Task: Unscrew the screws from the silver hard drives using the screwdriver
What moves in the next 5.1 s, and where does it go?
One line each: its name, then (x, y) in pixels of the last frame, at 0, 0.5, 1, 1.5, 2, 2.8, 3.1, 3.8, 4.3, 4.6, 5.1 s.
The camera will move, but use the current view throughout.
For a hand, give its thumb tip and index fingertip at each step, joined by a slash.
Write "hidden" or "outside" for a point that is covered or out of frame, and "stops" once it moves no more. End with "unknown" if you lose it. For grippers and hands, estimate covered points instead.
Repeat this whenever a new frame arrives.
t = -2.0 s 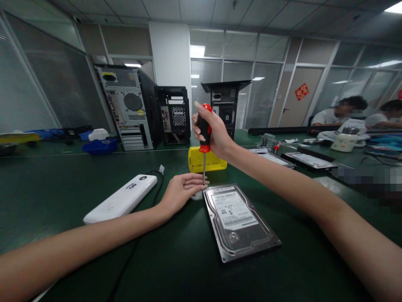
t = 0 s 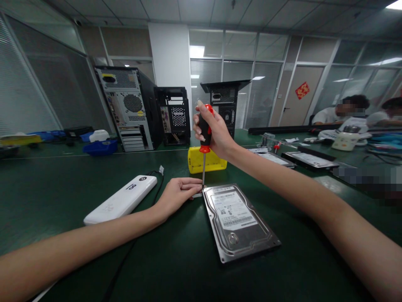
right hand: (202, 102)/(197, 113) (201, 101)/(197, 113) (200, 105)/(198, 113) (203, 109)/(193, 109) (195, 109)/(186, 108) (194, 111)/(188, 107) (194, 110)/(188, 106) (199, 106)/(192, 108) (190, 114)/(197, 111) (198, 107)/(190, 109) (192, 114)/(196, 111)

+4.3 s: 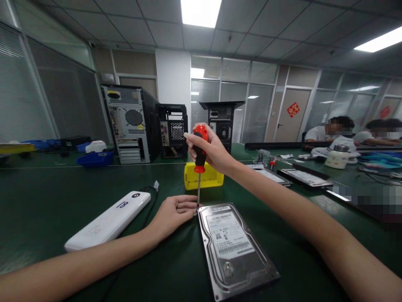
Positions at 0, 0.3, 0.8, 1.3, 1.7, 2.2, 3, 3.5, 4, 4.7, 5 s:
left hand: (200, 213)/(199, 200) (199, 208)/(198, 198) (200, 210)/(199, 197) (200, 206)/(200, 192) (199, 206)/(200, 192) (201, 208)/(202, 198) (202, 208)/(204, 202) (205, 208)/(204, 203) (204, 208)/(204, 203) (197, 195)/(202, 197) (197, 195)/(202, 198)
right hand: (187, 137)/(194, 132) (195, 130)/(187, 130) (188, 136)/(193, 133) (187, 138)/(186, 131) (187, 137)/(186, 126) (187, 138)/(190, 131) (186, 139)/(193, 133) (188, 137)/(190, 137) (195, 130)/(185, 135) (191, 133)/(194, 134) (192, 131)/(184, 134)

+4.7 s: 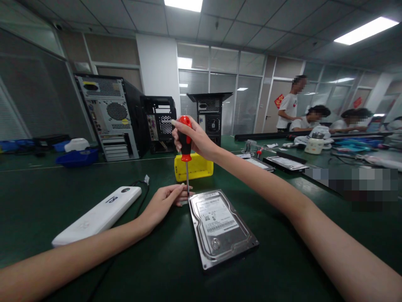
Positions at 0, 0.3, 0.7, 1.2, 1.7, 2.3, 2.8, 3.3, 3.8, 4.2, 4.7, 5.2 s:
red and black screwdriver: (186, 154) (181, 155) (184, 155) (184, 156) (184, 160) (182, 158) (181, 161) (170, 165) (183, 165) (194, 146) (236, 170) (235, 179)
right hand: (176, 123)/(179, 124) (176, 121)/(170, 124) (176, 118)/(176, 126) (178, 126)/(184, 126) (180, 119)/(176, 133) (185, 118)/(178, 126) (188, 120)/(183, 122) (182, 125)/(180, 124) (185, 126)/(188, 125) (198, 109)/(196, 112) (220, 161)/(221, 160) (223, 174)/(223, 173)

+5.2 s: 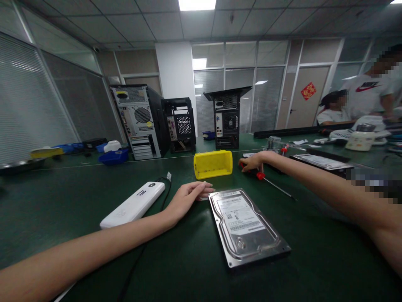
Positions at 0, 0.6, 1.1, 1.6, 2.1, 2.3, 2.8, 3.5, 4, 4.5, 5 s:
left hand: (206, 183)/(213, 185) (210, 196)/(214, 186) stops
right hand: (243, 173)/(243, 171) (231, 170)/(229, 167) (229, 174)/(228, 169) (229, 172)/(229, 168) (230, 172)/(229, 168) (230, 173)/(229, 168) (234, 181)/(230, 182) (248, 189)/(238, 189) (243, 190)/(239, 190) (239, 187)/(242, 189) (242, 192)/(236, 191)

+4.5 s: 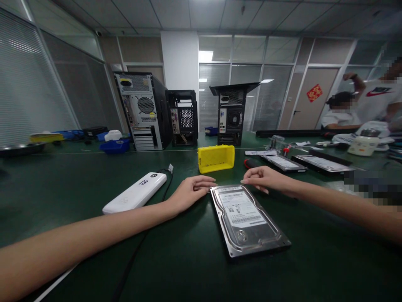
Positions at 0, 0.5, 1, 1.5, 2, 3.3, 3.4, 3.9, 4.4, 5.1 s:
right hand: (241, 182)/(244, 185) (244, 187)/(238, 187) (251, 187)/(244, 183) (250, 194)/(240, 193) (252, 194)/(244, 194) (240, 182)/(238, 183) (239, 183)/(238, 184) (240, 184)/(237, 181) (243, 184)/(238, 182) (244, 184)/(238, 184)

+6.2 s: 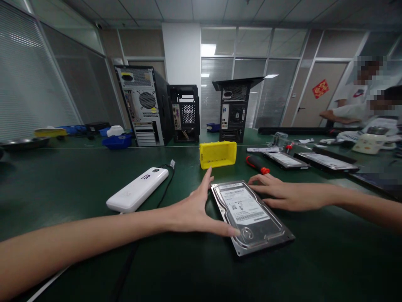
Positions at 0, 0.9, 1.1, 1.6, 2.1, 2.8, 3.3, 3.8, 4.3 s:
left hand: (230, 233)/(209, 168) (226, 264)/(216, 170) (225, 265)/(215, 169) (228, 267)/(215, 170) (227, 269)/(217, 171) (224, 270)/(218, 171) (230, 269)/(218, 171) (229, 270)/(218, 172) (228, 265)/(219, 172)
right hand: (260, 203)/(242, 189) (251, 193)/(244, 193) (253, 192)/(246, 194) (257, 195)/(248, 195) (257, 195)/(250, 197) (254, 195)/(248, 197) (256, 199)/(251, 199) (257, 199)/(254, 200) (244, 181)/(241, 181)

